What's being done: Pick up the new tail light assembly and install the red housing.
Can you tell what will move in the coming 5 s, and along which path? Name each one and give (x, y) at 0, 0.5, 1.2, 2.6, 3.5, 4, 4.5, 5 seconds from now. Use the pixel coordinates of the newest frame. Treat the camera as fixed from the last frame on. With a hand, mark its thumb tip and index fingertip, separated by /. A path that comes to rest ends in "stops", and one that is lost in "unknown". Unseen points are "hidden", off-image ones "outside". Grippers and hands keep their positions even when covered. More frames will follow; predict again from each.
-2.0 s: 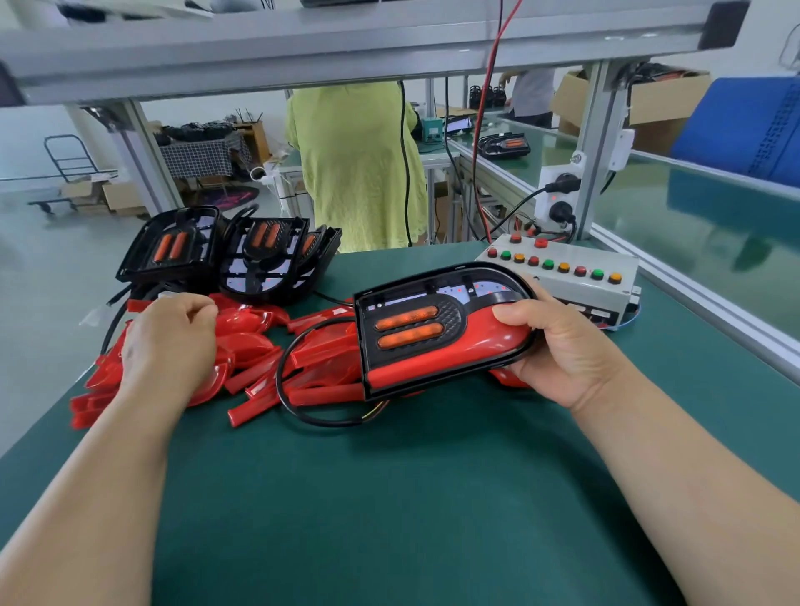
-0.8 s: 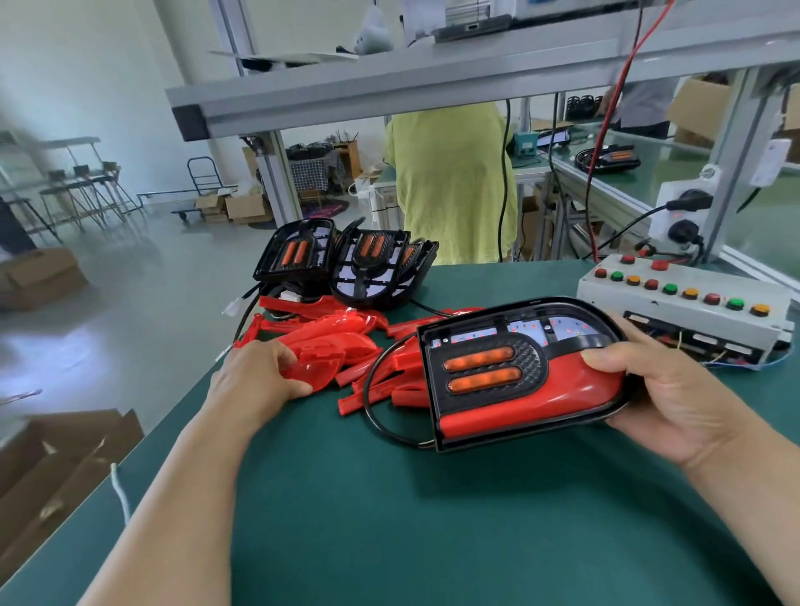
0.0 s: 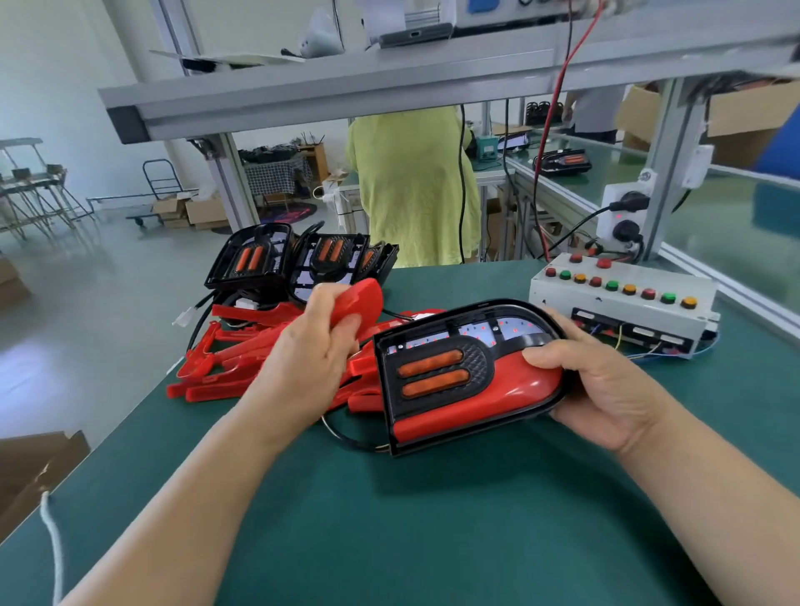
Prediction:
red plastic housing piece: (344, 315) (482, 313) (479, 326) (466, 336) stops
left hand: (356, 312)/(366, 303) (472, 324)/(509, 271) (478, 328)/(490, 301) (341, 258)/(357, 267) (267, 322)/(266, 342) (240, 317)/(246, 337) (242, 337)/(243, 325) (277, 331)/(270, 317)
right hand: (522, 365)/(493, 315) (518, 364)/(494, 313) (513, 374)/(487, 312) (512, 337)/(492, 324) (508, 334)/(491, 322) stops

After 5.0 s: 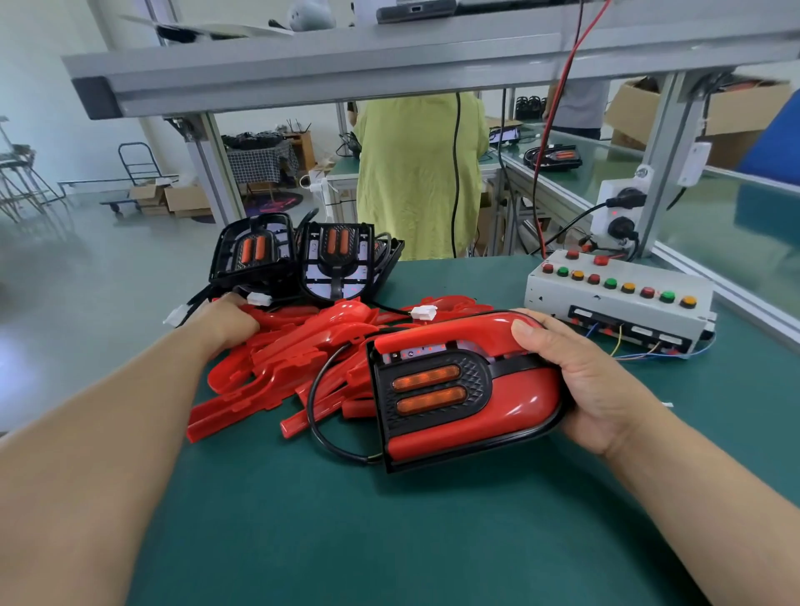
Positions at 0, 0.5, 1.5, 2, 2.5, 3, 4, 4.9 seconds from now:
red plastic housing piece: (462, 332) (466, 331) (480, 330) (483, 330) (483, 331) stops
left hand: (263, 326)/(256, 311) (251, 325)/(262, 304) (440, 333)/(465, 299) (446, 335)/(469, 309) (439, 342)/(467, 309) (442, 340)/(464, 308) (447, 343)/(468, 324) (439, 342)/(465, 312)
right hand: (507, 333)/(487, 321) (514, 333)/(490, 321) (570, 288)/(512, 310) (562, 294)/(512, 307) (551, 288)/(510, 309) (524, 314)/(499, 310) (542, 293)/(497, 311) (550, 292)/(507, 310)

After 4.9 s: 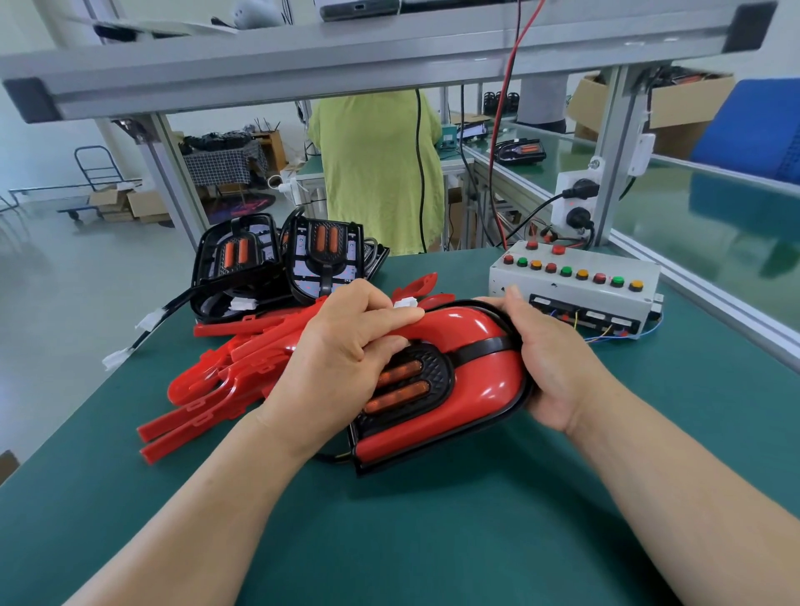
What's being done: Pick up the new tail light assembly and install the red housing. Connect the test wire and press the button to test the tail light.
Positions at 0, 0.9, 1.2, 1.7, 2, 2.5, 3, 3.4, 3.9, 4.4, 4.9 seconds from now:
black and red tail light assembly: (438, 382) (438, 384) (456, 357) (445, 368) (448, 366) (444, 367) (441, 364) (445, 369) (448, 367) (435, 366) (427, 331)
red plastic housing piece: (438, 327) (437, 330) (446, 309) (439, 317) (442, 315) (438, 316) (432, 314) (436, 319) (439, 316) (432, 314) (421, 282)
left hand: (397, 336)/(421, 305) (411, 344)/(428, 317) (345, 286)/(373, 311) (374, 311)/(394, 326) (374, 307)/(417, 326) (383, 312)/(409, 324) (359, 295)/(424, 321) (373, 311)/(427, 329) (384, 312)/(422, 317) (371, 307)/(412, 332) (352, 301)/(402, 313)
right hand: (504, 282)/(463, 301) (457, 344)/(452, 305) (485, 318)/(476, 296) (474, 325)/(466, 301) (477, 322)/(470, 297) (470, 326)/(472, 293) (486, 310)/(465, 292) (477, 329)/(461, 305) (478, 332)/(470, 302) (531, 277)/(469, 304) (535, 263)/(481, 290)

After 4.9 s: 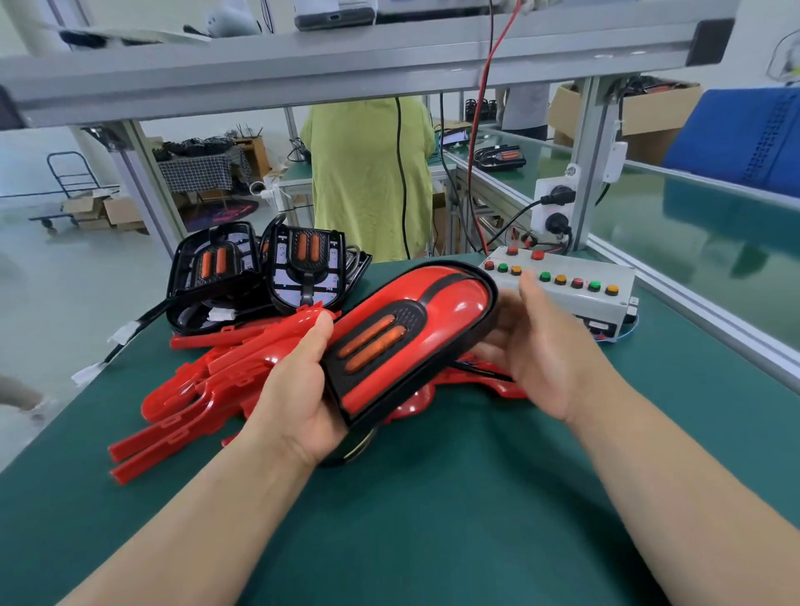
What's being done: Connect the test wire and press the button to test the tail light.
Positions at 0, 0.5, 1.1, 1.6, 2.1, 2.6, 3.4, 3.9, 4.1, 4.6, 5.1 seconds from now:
black and red tail light assembly: (406, 340) (447, 385) (525, 432) (513, 411) stops
red plastic housing piece: (400, 291) (448, 335) (527, 383) (521, 375) stops
multicolored test wire with white connector: hidden hidden (493, 334) (495, 339) (497, 344) (502, 332) (498, 343) (505, 347) (503, 348) (507, 352) (509, 355)
left hand: (332, 311)/(382, 322) (373, 318)/(417, 347) (465, 348)/(465, 356) (522, 315)/(500, 305) (473, 307)/(472, 321) (453, 311)/(461, 304) (452, 303)/(459, 285) (454, 313)/(465, 294) (459, 321)/(469, 299) (464, 327)/(466, 314) (471, 329)/(474, 322)
right hand: (512, 270)/(461, 297) (555, 419)/(564, 391) (524, 335)/(520, 321) (482, 349)/(486, 333) (522, 350)/(516, 338) (521, 296)/(515, 281) (496, 300)/(481, 296) (479, 318)/(478, 296) (477, 321)/(474, 302) (480, 329)/(484, 311) (478, 332)/(483, 323)

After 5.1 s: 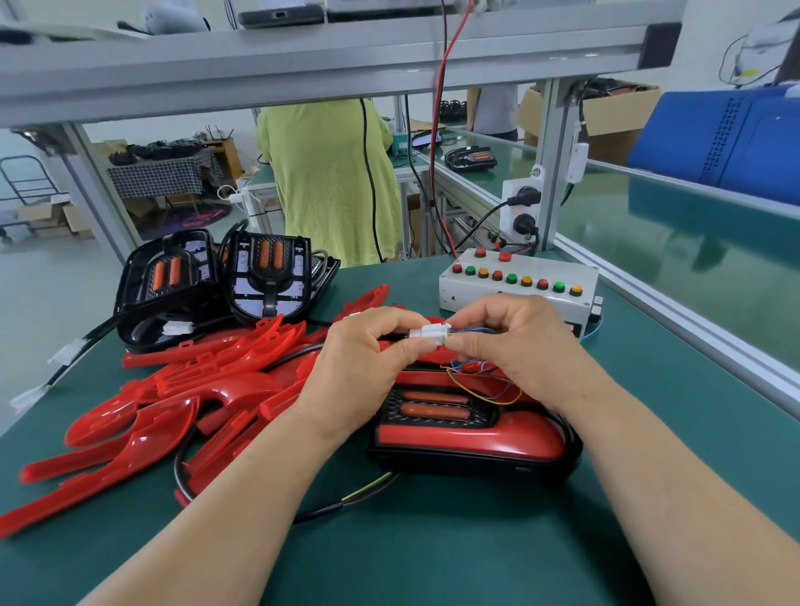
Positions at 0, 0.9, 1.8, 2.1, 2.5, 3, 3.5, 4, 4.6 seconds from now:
multicolored test wire with white connector: (472, 362) (478, 342) (472, 351) stops
left hand: (433, 337)/(437, 330) (431, 291)/(439, 299) (447, 294)/(462, 256) (448, 290)/(463, 256) (466, 290)/(491, 254) (468, 289)/(494, 252) (465, 289)/(495, 254) (522, 295)/(561, 264) (517, 297)/(560, 264)
right hand: (441, 339)/(445, 330) (484, 329)/(481, 339) (477, 351)/(473, 355) (478, 354)/(474, 357) (479, 355)/(475, 358) (475, 354)/(473, 358) (474, 354)/(474, 360) (486, 356)/(473, 357) (493, 385)/(473, 374)

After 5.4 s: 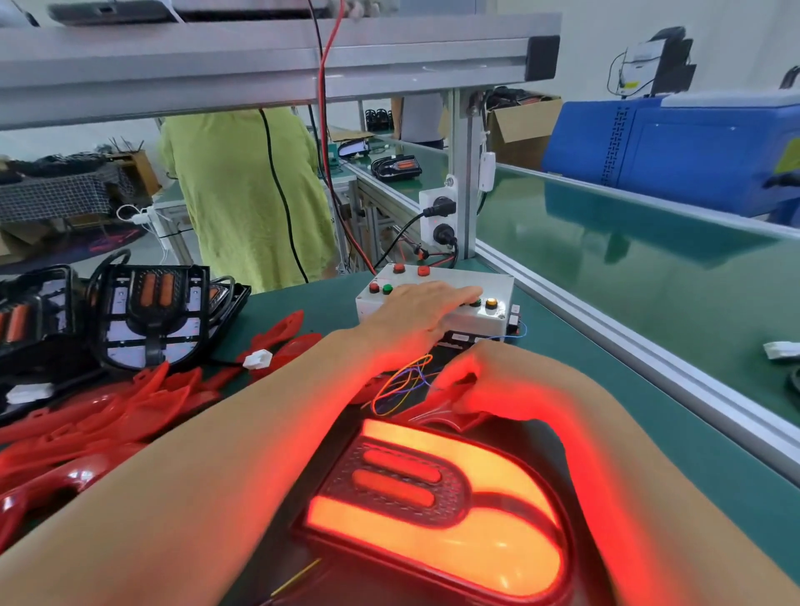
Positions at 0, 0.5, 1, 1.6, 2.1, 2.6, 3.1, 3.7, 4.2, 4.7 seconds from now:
multicolored test wire with white connector: (402, 382) (402, 382) (402, 382) (402, 382) (402, 382) (402, 382) (402, 382) (402, 382) (387, 378) (408, 367)
left hand: (442, 316)/(473, 288) (411, 312)/(417, 267) (412, 316)/(403, 273) (421, 323)/(400, 281) (421, 323)/(398, 278) (415, 313)/(396, 268) (334, 387)/(338, 419) (351, 408)/(361, 454) (310, 375)/(327, 367) (330, 366)/(340, 354)
right hand: (457, 406)/(420, 397) (454, 408)/(422, 394) (452, 408)/(422, 393) (451, 408)/(419, 395) (450, 408)/(421, 392) (446, 403)/(423, 388) (416, 392)/(419, 395) (401, 390)/(397, 415) (377, 371)/(382, 351) (392, 360)/(383, 360)

